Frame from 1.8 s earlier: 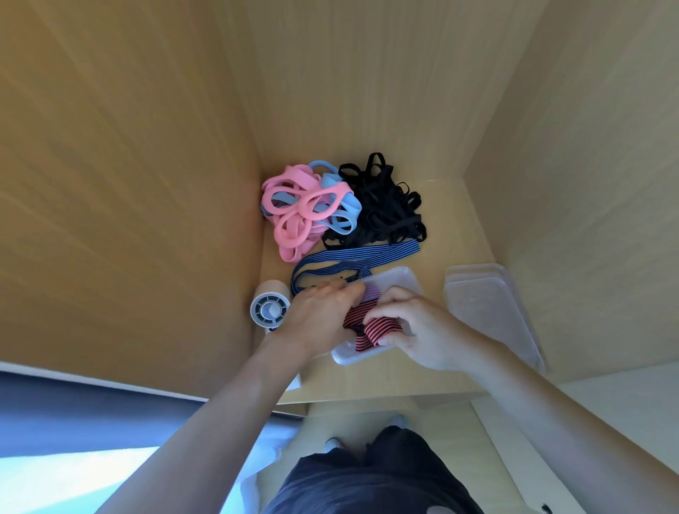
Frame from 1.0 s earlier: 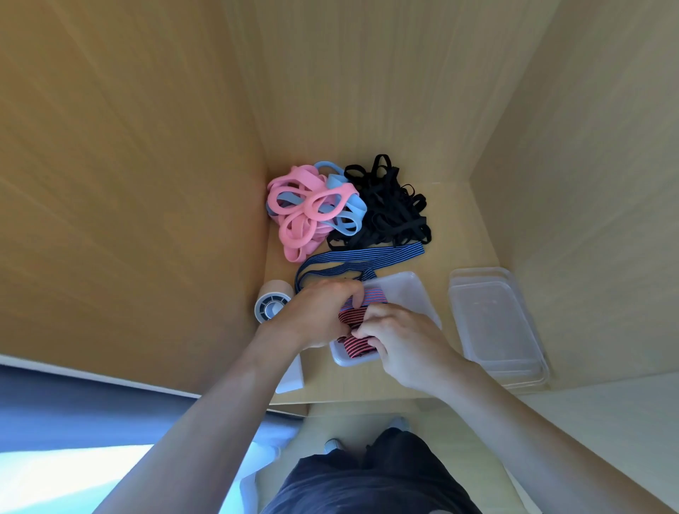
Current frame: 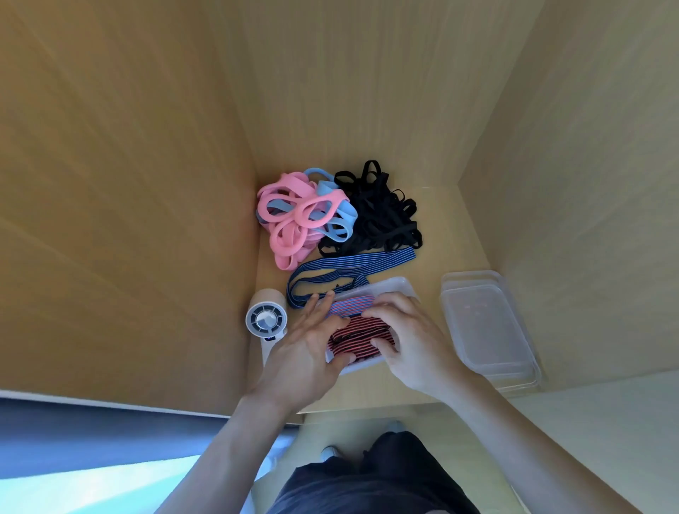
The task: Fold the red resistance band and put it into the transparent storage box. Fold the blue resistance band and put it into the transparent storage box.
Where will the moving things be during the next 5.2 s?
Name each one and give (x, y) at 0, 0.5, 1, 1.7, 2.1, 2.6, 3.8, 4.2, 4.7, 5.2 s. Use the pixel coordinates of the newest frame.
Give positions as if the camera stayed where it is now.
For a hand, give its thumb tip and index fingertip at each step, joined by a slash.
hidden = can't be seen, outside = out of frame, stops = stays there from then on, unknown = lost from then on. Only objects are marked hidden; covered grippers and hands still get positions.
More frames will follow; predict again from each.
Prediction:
blue striped resistance band: (347, 267) (347, 267) (317, 274) (355, 225) (403, 130) (430, 99) outside outside outside outside
transparent storage box: (373, 322) (380, 319) (391, 306) (391, 306) (391, 306) (391, 306) (391, 306) (391, 306) (391, 306) hidden
left hand: (353, 352)/(351, 320) (353, 349)/(345, 300) (341, 348)/(333, 296) (310, 272)/(319, 251) (393, 174)/(385, 165) (387, 76)/(396, 48) outside outside outside outside
right hand: (373, 343)/(365, 318) (375, 275)/(365, 276) (336, 287)/(337, 276) (349, 234)/(353, 230) (395, 118)/(408, 127) (456, 97)/(441, 102) outside outside outside outside

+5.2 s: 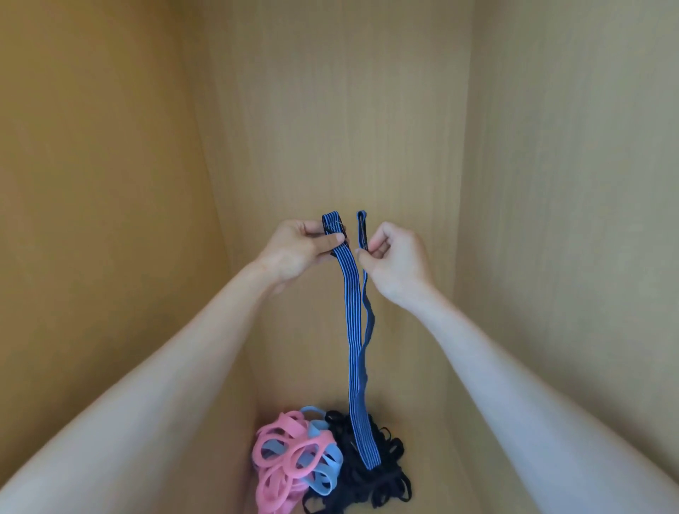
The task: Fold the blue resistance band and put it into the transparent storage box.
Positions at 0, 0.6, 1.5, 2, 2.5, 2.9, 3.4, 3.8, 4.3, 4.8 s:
blue striped resistance band: (356, 323) (372, 329) (352, 357) (347, 363) (345, 372) (362, 387) (334, 376) (325, 371) (330, 386) (343, 365)
left hand: (341, 239)/(344, 238) (356, 244)/(370, 245) (355, 277)/(363, 271) (361, 289)/(369, 297) (353, 306)/(360, 312) (321, 271)/(373, 295) (305, 251)/(351, 283) (317, 253)/(358, 277) (345, 314)/(362, 322) (353, 311)/(366, 322)
right hand: (357, 250)/(372, 254) (355, 259)/(368, 257) (361, 268)/(359, 262) (359, 263)/(358, 254) (355, 273)/(353, 264) (364, 305)/(346, 292) (340, 311)/(340, 300) (339, 312)/(343, 297) (364, 288)/(365, 277) (368, 298)/(366, 271)

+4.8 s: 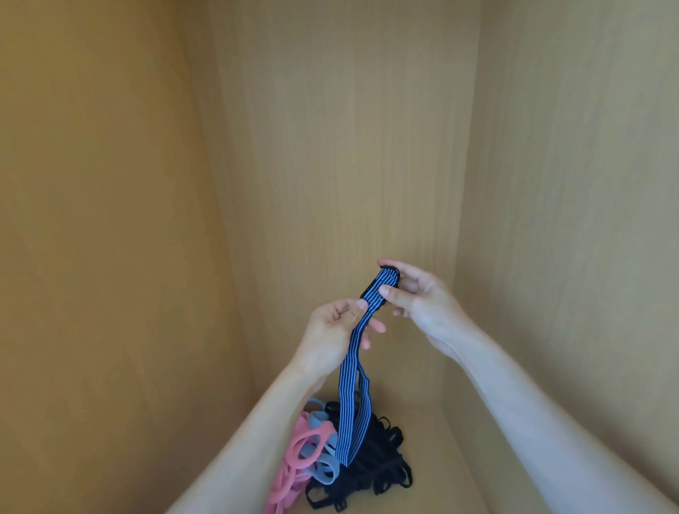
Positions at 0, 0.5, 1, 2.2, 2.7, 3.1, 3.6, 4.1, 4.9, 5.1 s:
blue striped resistance band: (353, 355) (355, 376) (363, 389) (366, 370) (349, 376) (345, 378) (340, 380) (338, 379) (368, 378) (370, 380)
left hand: (363, 301)/(375, 312) (357, 306)/(372, 318) (352, 311)/(378, 320) (369, 321)/(382, 323) (360, 323)/(372, 321) (358, 334)/(380, 341) (355, 335)/(374, 341) (353, 335)/(365, 330) (349, 330)/(369, 333) (343, 314)/(371, 327)
right hand: (378, 288)/(375, 261) (368, 291)/(370, 254) (371, 306)/(360, 286) (373, 292)/(372, 282) (364, 301)/(368, 284) (371, 297)/(354, 303) (377, 295)/(357, 292) (356, 310)/(356, 301) (372, 324)/(347, 301) (377, 332)/(346, 308)

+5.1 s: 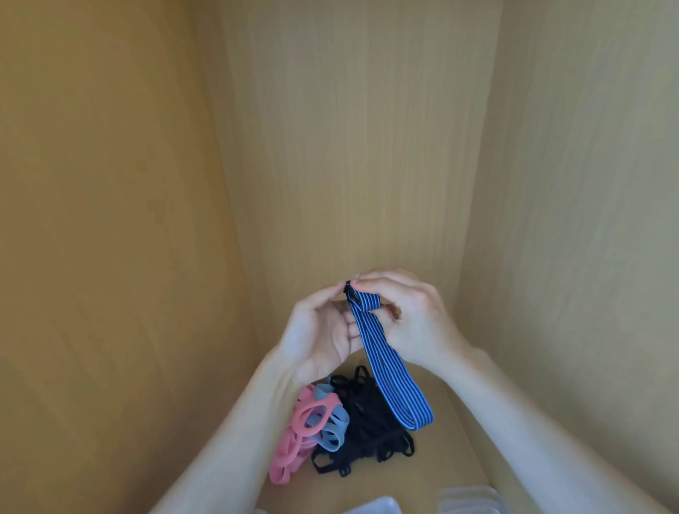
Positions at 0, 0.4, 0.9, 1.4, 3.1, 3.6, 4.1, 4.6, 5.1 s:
blue striped resistance band: (380, 352) (364, 342) (357, 347) (357, 338) (371, 337) (367, 361) (365, 383) (375, 448) (387, 505)
left hand: (354, 286)/(381, 300) (338, 293)/(359, 287) (348, 283)/(374, 294) (353, 291)/(385, 310) (375, 359)/(384, 343) unknown
right hand: (387, 306)/(357, 281) (359, 318)/(345, 304) (359, 327)/(352, 295) (358, 321)/(355, 279) (379, 337)/(366, 312) unknown

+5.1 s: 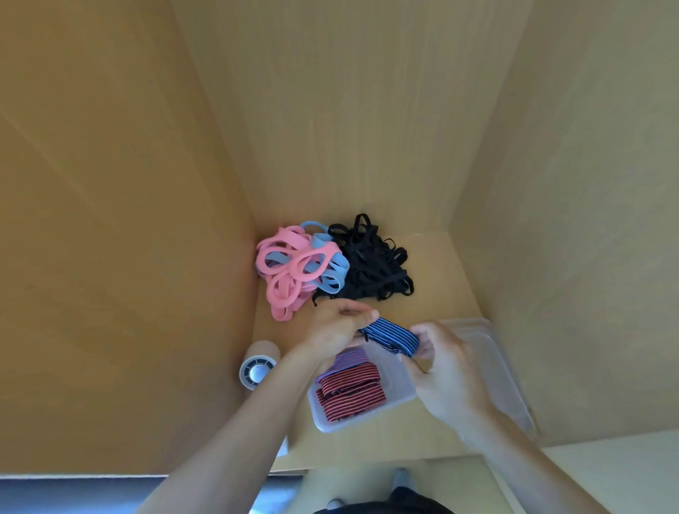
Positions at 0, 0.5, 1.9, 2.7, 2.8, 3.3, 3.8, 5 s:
blue striped resistance band: (389, 336) (393, 364) (391, 354) (382, 349) (385, 356) (386, 359) stops
left hand: (377, 314)/(373, 314) (391, 331)/(391, 329) (388, 375)/(390, 328) (367, 371)/(372, 337) (365, 375)/(366, 340) (374, 387)/(372, 339) (376, 384)/(369, 341) (366, 367)/(366, 329)
right hand: (401, 357)/(404, 333) (394, 395)/(398, 364) (409, 400)/(400, 373) (395, 386)/(391, 378) (406, 390)/(393, 373) (398, 369)/(383, 355) (389, 377)/(387, 366) (451, 386)/(462, 392)

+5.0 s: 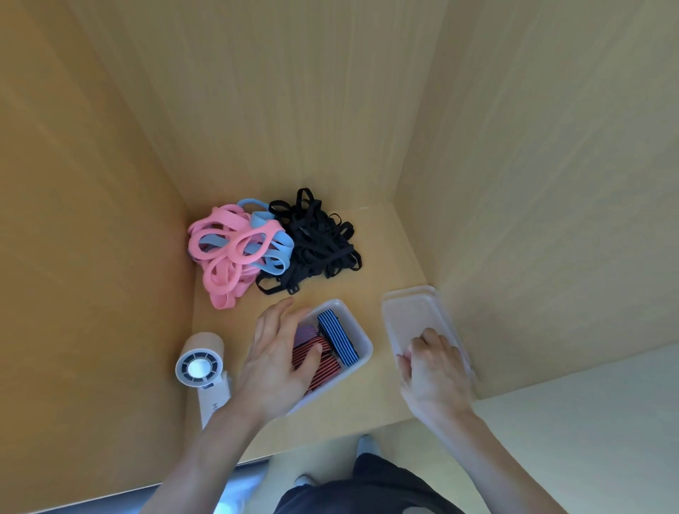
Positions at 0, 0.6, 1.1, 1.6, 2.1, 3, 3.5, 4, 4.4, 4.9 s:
transparent storage box: (317, 354) (317, 354) (317, 354) (317, 354) (317, 354) (303, 353) (303, 351) (308, 348) (305, 353) (296, 365)
transparent box lid: (426, 337) (324, 321) (303, 328) (307, 350) (305, 353) (308, 350) (308, 349) (310, 347) (309, 349) (303, 356)
left hand: (315, 347)/(312, 308) (292, 327)/(305, 319) (263, 340)/(262, 341) (250, 369)/(249, 343) (262, 372)/(254, 342) (326, 376)/(277, 324) (326, 380)/(291, 312) (327, 380)/(296, 314) (327, 379)/(294, 314) (316, 405)/(274, 310)
right hand: (401, 355)/(411, 359) (355, 347)/(362, 350) (356, 303)/(350, 307) (344, 309)/(341, 296) (343, 311)/(339, 299) (343, 317)/(328, 290) (328, 346)/(320, 304) (320, 344)/(316, 305) (322, 336)/(314, 306) (318, 394)/(310, 326)

